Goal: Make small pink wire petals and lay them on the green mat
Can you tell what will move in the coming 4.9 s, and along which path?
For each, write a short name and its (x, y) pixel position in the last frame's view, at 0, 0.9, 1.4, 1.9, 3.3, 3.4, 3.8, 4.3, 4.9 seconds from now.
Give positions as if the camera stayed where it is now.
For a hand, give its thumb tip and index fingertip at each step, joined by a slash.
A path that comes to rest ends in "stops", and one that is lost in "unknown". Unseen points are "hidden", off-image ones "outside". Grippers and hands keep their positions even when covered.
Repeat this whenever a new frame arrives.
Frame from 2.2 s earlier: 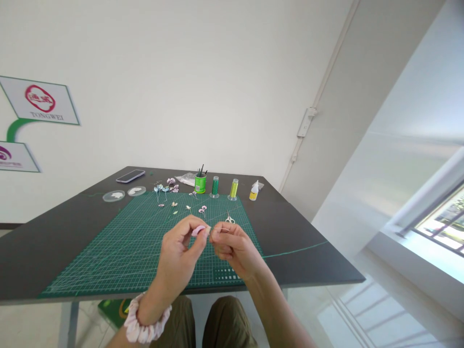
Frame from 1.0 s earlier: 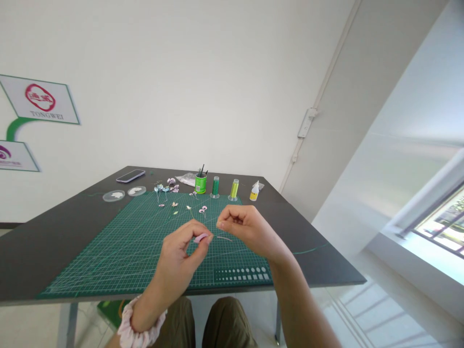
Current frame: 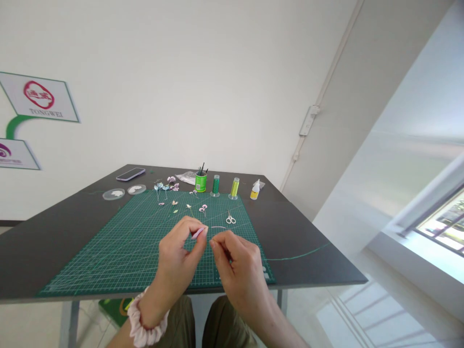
long green thread: (279, 259) (282, 254) (280, 258) (290, 252) (290, 255) (294, 255) (286, 258) (282, 270) (304, 259)
right hand: (215, 241)/(215, 259) (208, 233)/(215, 240) (209, 238)/(214, 254) (215, 220)/(219, 235) (218, 225)/(219, 243) (216, 223)/(219, 237) (206, 233)/(213, 241) (205, 247)/(209, 264) (211, 221)/(218, 234)

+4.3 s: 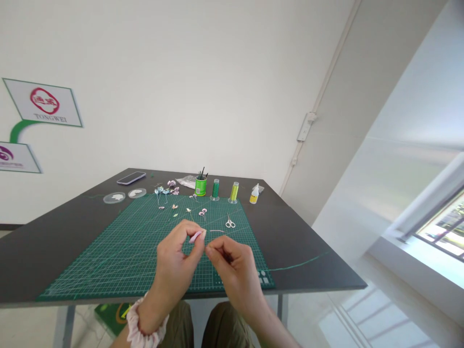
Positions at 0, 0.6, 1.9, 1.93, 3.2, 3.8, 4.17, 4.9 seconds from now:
pink petal on a wire stem: (197, 235) (197, 238) (197, 233) (197, 233) (194, 226) (197, 218) (199, 214) (199, 204)
long green thread: (280, 269) (300, 258) (278, 259) (278, 258) (275, 259) (264, 249) (259, 246) (249, 239)
left hand: (200, 232)/(201, 243) (202, 234)/(204, 247) (200, 230)/(202, 242) (200, 231)/(202, 242) (202, 227)/(202, 233) (207, 216)/(206, 222) (209, 211)/(206, 218) (207, 201)/(203, 208)
right hand: (207, 247)/(211, 264) (213, 223)/(220, 235) (215, 234)/(215, 252) (215, 232)/(216, 249) (204, 238)/(211, 245) (204, 232)/(210, 238) (206, 226)/(208, 230) (204, 206)/(204, 208)

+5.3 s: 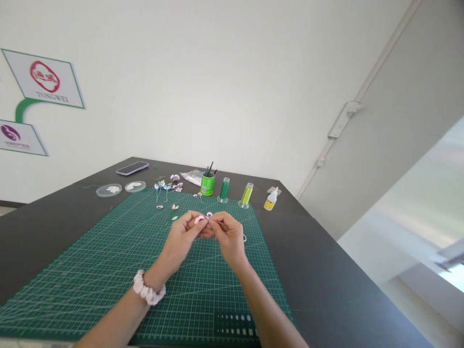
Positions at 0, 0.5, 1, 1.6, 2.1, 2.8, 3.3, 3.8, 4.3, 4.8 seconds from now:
pink petal on a wire stem: (202, 219) (212, 213) (213, 215) (212, 217) (208, 215) (207, 215) (210, 222) (202, 216) (203, 216) (210, 221)
long green thread: (291, 309) (291, 296) (290, 289) (286, 283) (279, 276) (268, 263) (274, 259) (272, 257) (268, 254) (274, 254)
left hand: (212, 220)/(208, 221) (220, 225)/(217, 230) (216, 219)/(217, 213) (217, 217)/(218, 224) (214, 214)/(213, 222) (209, 214)/(212, 219) (215, 221)/(217, 227) (207, 215)/(207, 223) (206, 214)/(208, 221) (215, 222)/(218, 227)
right hand: (209, 222)/(209, 227) (220, 214)/(218, 220) (222, 216)/(220, 222) (219, 217)/(219, 224) (215, 217)/(216, 222) (220, 220)/(216, 226) (225, 214)/(225, 219) (210, 222)/(214, 229) (217, 221)/(215, 229) (226, 215)/(224, 221)

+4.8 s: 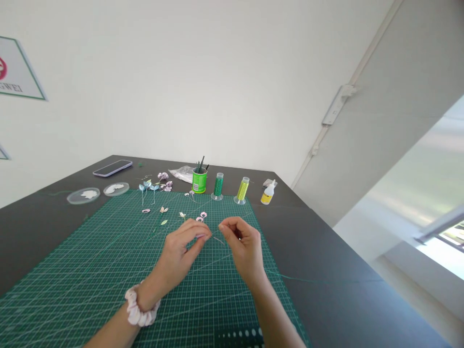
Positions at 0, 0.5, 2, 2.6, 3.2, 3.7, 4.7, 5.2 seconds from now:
pink petal on a wire stem: (201, 235) (197, 234) (200, 236) (191, 227) (198, 232) (199, 233) (197, 230) (199, 234)
long green thread: (286, 277) (286, 279) (292, 285) (287, 280) stops
left hand: (207, 235)/(211, 242) (203, 232)/(207, 241) (208, 235)/(210, 244) (197, 223)/(198, 230) (205, 230)/(208, 237) (207, 232)/(209, 240) (202, 229)/(205, 235) (208, 233)/(210, 241)
right hand: (221, 225)/(219, 233) (206, 232)/(209, 239) (215, 227)/(217, 234) (201, 236)/(204, 244) (218, 225)/(213, 233) (208, 228)/(210, 234) (216, 227)/(212, 234) (214, 227)/(216, 232)

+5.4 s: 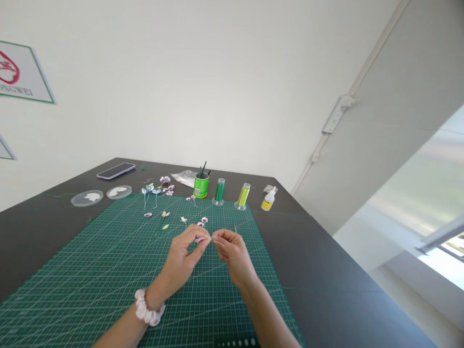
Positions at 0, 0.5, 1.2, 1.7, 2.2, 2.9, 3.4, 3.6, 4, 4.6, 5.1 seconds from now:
pink petal on a wire stem: (201, 240) (195, 233) (203, 240) (195, 233) (194, 233) (204, 242) (194, 233) (195, 234) (197, 235) (202, 243) (198, 243)
long green thread: (286, 286) (285, 285) (289, 288) (287, 287) (287, 285) (288, 285) (288, 286) (287, 287) (244, 225) (248, 228) (247, 233)
left hand: (208, 238)/(210, 246) (200, 230)/(202, 237) (210, 239)/(212, 246) (202, 231)/(204, 237) (198, 230)/(200, 237) (212, 241)/(213, 248) (201, 232)/(203, 237) (199, 231)/(201, 236) (202, 234)/(205, 240) (209, 242)/(212, 248) (206, 241)/(206, 249)
right hand: (212, 236)/(213, 242) (205, 241)/(206, 247) (221, 232)/(219, 238) (207, 240)/(207, 246) (205, 244)/(205, 251) (218, 234)/(218, 240) (205, 243)/(206, 249) (202, 245)/(204, 252) (210, 241)/(208, 248) (218, 235)/(216, 242) (215, 238)/(216, 244)

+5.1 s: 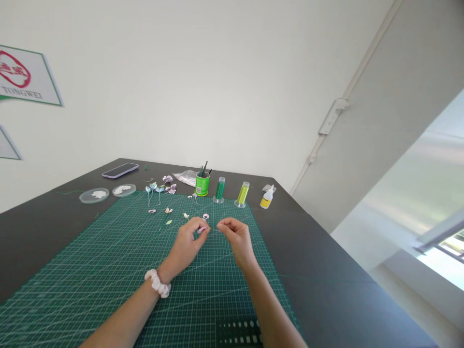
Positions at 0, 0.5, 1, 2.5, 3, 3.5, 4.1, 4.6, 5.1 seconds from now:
pink petal on a wire stem: (202, 229) (194, 224) (190, 232) outside outside hidden hidden hidden hidden
long green thread: (245, 219) (273, 274) (280, 270) outside outside hidden (294, 288) (283, 247) (274, 216)
left hand: (208, 227)/(209, 234) (203, 223)/(203, 230) (205, 230)/(205, 236) outside/(155, 341) outside unknown
right hand: (217, 224)/(217, 230) (208, 235)/(206, 242) (214, 238)/(213, 239) outside unknown

